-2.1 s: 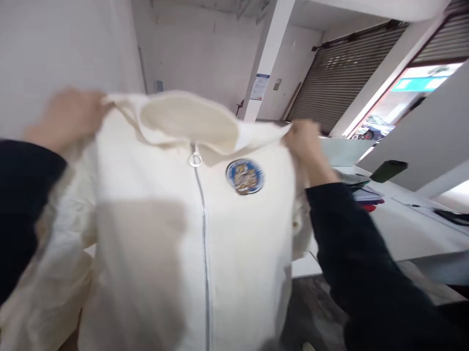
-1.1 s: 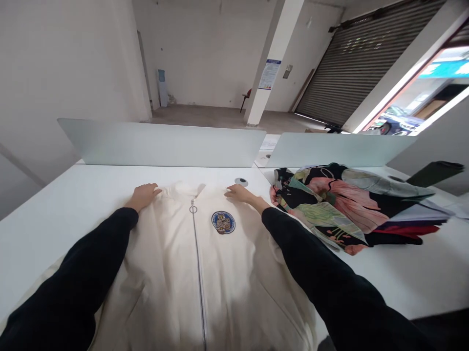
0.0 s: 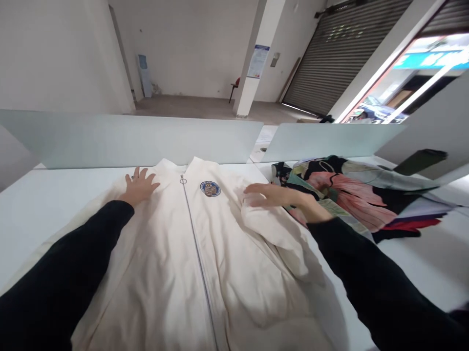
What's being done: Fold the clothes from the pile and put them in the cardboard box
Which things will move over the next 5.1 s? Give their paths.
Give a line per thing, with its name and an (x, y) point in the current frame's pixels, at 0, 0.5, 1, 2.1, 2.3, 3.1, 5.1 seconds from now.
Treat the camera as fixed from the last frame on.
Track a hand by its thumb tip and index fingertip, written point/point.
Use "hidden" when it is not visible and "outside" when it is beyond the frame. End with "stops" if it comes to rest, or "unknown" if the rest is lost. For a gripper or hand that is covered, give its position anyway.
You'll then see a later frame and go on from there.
cream zip-up jacket: (196, 249) (204, 265) (208, 279) (188, 275) (188, 266) (203, 247) (189, 257)
left hand: (157, 182)/(154, 176) (134, 229)/(137, 211) (30, 290)/(36, 270) unknown
right hand: (251, 204)/(242, 194) (331, 188)/(313, 169) (297, 231)/(285, 219) (257, 244)/(247, 229) (299, 204)/(290, 198) (333, 205)/(328, 198) (319, 205)/(321, 202)

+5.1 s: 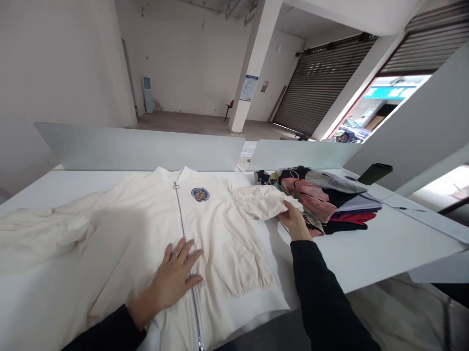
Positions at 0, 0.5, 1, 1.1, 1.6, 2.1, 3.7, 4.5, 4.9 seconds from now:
left hand: (198, 273)/(201, 252) (196, 275)/(199, 253) (197, 275)/(201, 253) (197, 274)/(201, 252) (184, 230)/(184, 216) (180, 188)/(179, 187) (110, 148)/(106, 142) (133, 232)/(141, 213) (113, 308)/(120, 272)

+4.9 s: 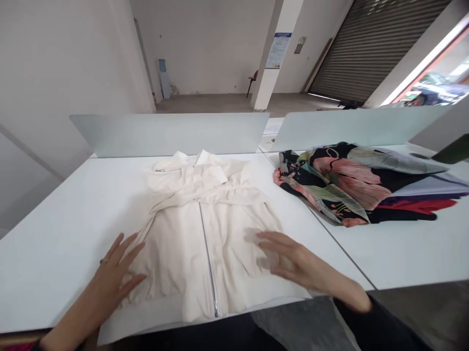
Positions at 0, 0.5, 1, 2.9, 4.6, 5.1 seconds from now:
cream zip-up jacket: (203, 222) (204, 226) (205, 230) (205, 234) (205, 193) (203, 201)
left hand: (141, 270)/(144, 243) (153, 316)/(179, 288) (144, 326)/(178, 295) unknown
right hand: (270, 265)/(256, 243) (281, 302)/(255, 276) (291, 313)/(258, 281) (314, 300)/(301, 277) (271, 191)/(273, 197) (270, 194)/(272, 200)

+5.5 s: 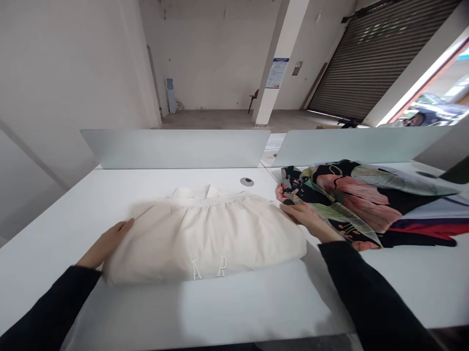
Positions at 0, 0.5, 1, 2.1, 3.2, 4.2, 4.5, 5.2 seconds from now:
cream zip-up jacket: (205, 237) (205, 236) (206, 234) (227, 249) (239, 254) (174, 253) (168, 256) (164, 251)
left hand: (134, 224)/(132, 229) (133, 211)/(129, 210) (140, 206)/(135, 206) (243, 268)/(235, 244) (242, 289)/(236, 257) (136, 271)/(145, 254) (122, 258)/(124, 243) (118, 249)/(109, 242)
right hand: (279, 209)/(283, 215) (263, 198)/(264, 200) (262, 201)/(262, 201) (329, 268)/(322, 264) unknown

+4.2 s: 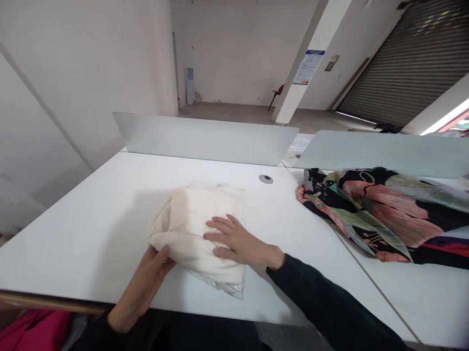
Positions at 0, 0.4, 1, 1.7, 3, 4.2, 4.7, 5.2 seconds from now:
cream zip-up jacket: (202, 231) (197, 233) (190, 229) (215, 261) (129, 349) outside hidden hidden
left hand: (171, 240)/(174, 229) (160, 227)/(157, 216) (152, 220)/(141, 214) (170, 244)/(162, 221) outside outside unknown
right hand: (213, 253)/(205, 239) (215, 208)/(208, 205) unknown

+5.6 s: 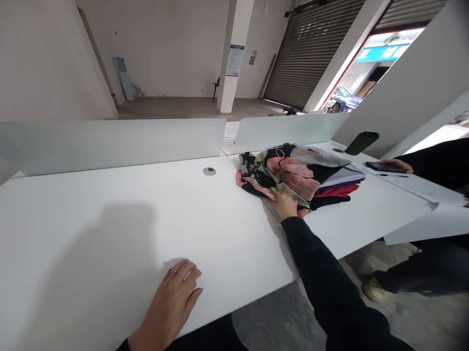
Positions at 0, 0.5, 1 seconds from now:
black floral garment: (287, 175) (216, 264) (204, 277)
left hand: (195, 286)/(202, 280) (176, 260)/(169, 241) (142, 265)/(146, 252)
right hand: (267, 197)/(269, 197) (205, 298)/(220, 304) (239, 309)/(248, 318)

